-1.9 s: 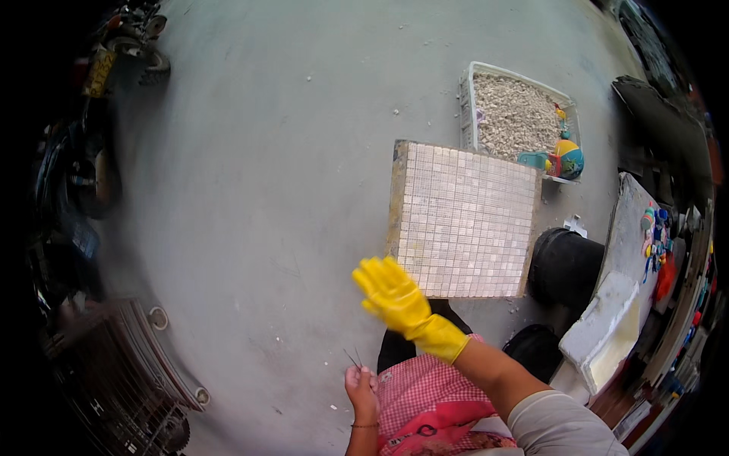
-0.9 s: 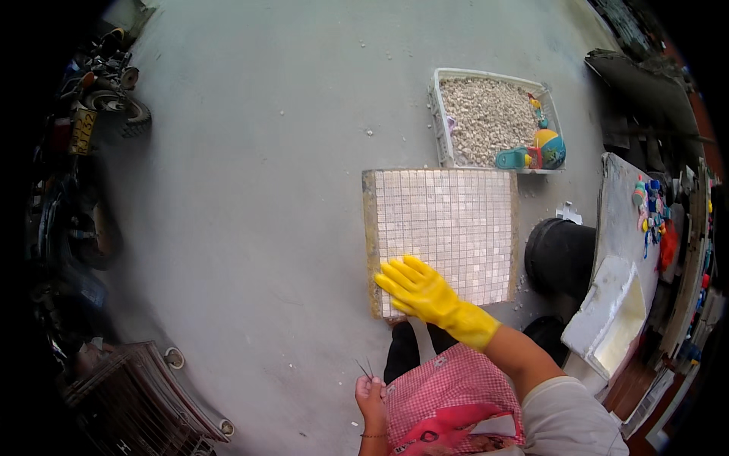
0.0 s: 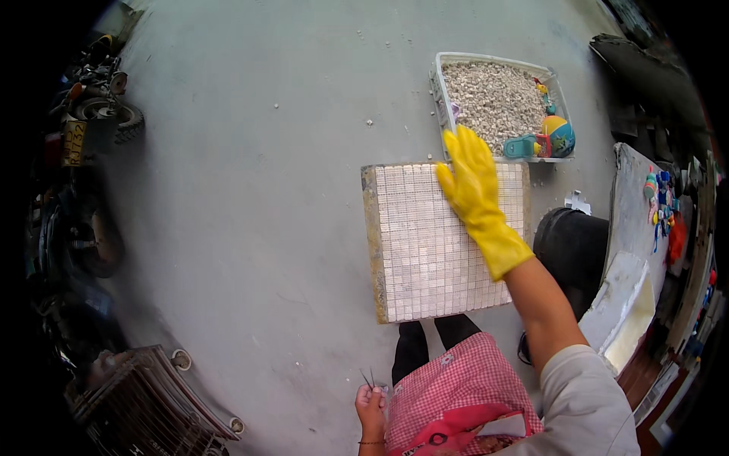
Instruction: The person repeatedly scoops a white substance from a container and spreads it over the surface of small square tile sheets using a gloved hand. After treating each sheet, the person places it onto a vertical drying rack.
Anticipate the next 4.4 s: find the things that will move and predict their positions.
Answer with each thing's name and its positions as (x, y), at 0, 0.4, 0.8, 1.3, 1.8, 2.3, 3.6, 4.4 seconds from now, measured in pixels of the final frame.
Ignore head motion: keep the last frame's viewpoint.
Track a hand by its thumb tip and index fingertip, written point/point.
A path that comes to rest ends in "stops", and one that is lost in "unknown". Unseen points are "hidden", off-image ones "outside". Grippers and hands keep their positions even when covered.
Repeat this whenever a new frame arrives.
metal tweezers: (369, 382) (376, 378) (376, 376) (364, 380) (357, 387) (375, 382) (417, 386) (396, 420)
left hand: (379, 387)/(376, 391) (383, 383)/(381, 385) (384, 383)/(382, 384) (372, 386)/(370, 390) (366, 396)/(364, 399) (386, 392)/(384, 395) (425, 392)/(424, 394) (406, 424)/(406, 426)
right hand: (439, 175)/(446, 145) (424, 293)/(408, 270) (369, 267)/(361, 234) (389, 262)/(385, 230) (428, 197)/(433, 166) (400, 226)/(395, 192) (471, 332)/(453, 319) (444, 179)/(447, 150)

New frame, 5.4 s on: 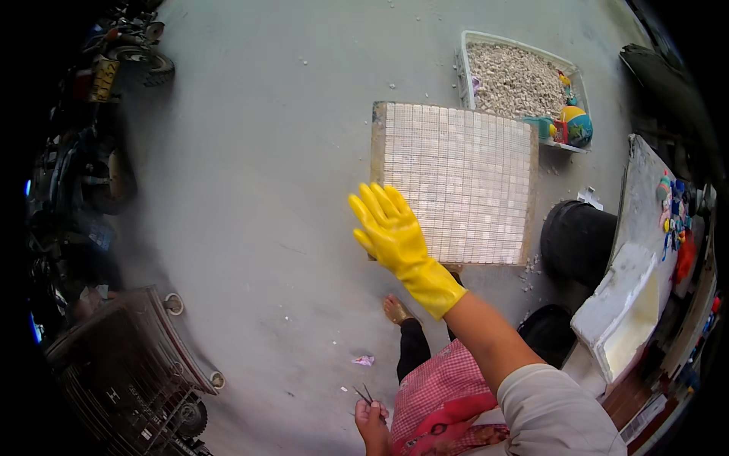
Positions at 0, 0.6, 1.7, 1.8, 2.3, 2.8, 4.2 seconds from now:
mosaic tile board with gray-yellow edges: (454, 184) (454, 184) (455, 186) (454, 187) (458, 192) (493, 209) outside
metal tweezers: (366, 396) hidden (354, 198) (352, 202) (345, 222) (399, 243) hidden
left hand: (377, 402)/(375, 404) outside (363, 192)/(359, 203) (363, 195)/(359, 206) (361, 213)/(364, 226) (433, 256)/(437, 241) outside
right hand: (370, 222)/(370, 193) (429, 246)/(438, 218) (554, 209)/(546, 191) (557, 201)/(547, 185) (576, 194)/(563, 180) (610, 227)/(598, 207) (138, 237)/(146, 233)

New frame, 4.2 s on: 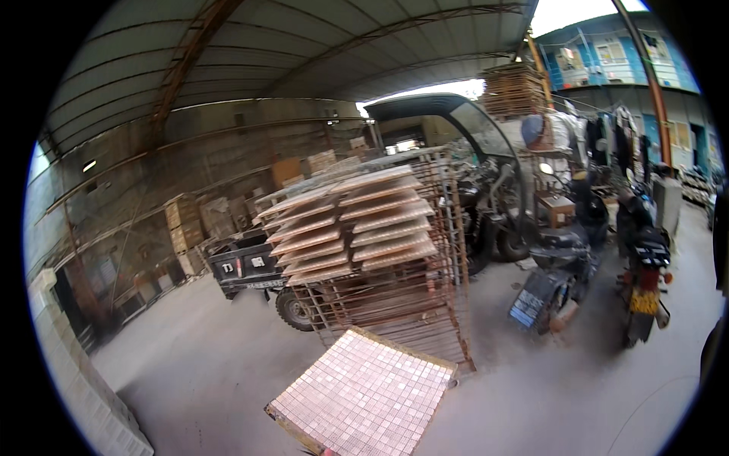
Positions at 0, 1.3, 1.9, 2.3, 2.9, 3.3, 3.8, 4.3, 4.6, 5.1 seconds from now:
mosaic tile board with gray-yellow edges: (362, 396) (329, 295) (331, 282) (329, 279) (326, 281) (332, 282) stops
left hand: (330, 445)/(340, 437) (323, 335)/(328, 334) (333, 300)/(338, 303) (334, 297)/(338, 297) (327, 298)/(336, 297) (322, 396)/(325, 404) (320, 433)/(319, 438) (369, 419)/(361, 425) outside outside
right hand: (584, 439)/(582, 442) (520, 371)/(518, 372) (528, 394)/(527, 395) (517, 383)/(517, 385) (508, 393)/(509, 396) (515, 433)/(512, 436) (516, 449)/(515, 446) outside outside outside

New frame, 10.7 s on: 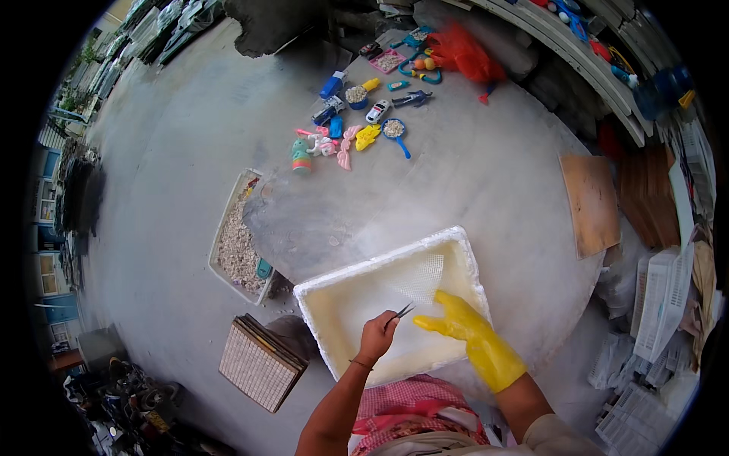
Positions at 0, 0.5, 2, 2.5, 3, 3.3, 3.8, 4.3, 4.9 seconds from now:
metal tweezers: (402, 312) (313, 390) (306, 435) (313, 438) (310, 435) (310, 434) (307, 433) stops
white mesh sheet: (412, 280) (391, 316) (232, 383) (247, 383) (242, 383) (246, 381) (243, 380) (244, 378) (231, 384)
left hand: (395, 320)/(392, 320) (314, 391)/(318, 392) (311, 440)/(316, 440) (314, 442)/(320, 442) (313, 440)/(317, 442) (312, 439)/(316, 441) (310, 438)/(314, 439) (309, 437)/(313, 439) (304, 436)/(308, 437)
right hand: (427, 305)/(427, 294) (401, 319)/(396, 308) (232, 370)/(232, 365) (244, 371)/(247, 368) (237, 371)/(242, 369) (241, 369)/(246, 367) (238, 369)/(244, 367) (242, 368)/(249, 360) (230, 369)/(224, 359)

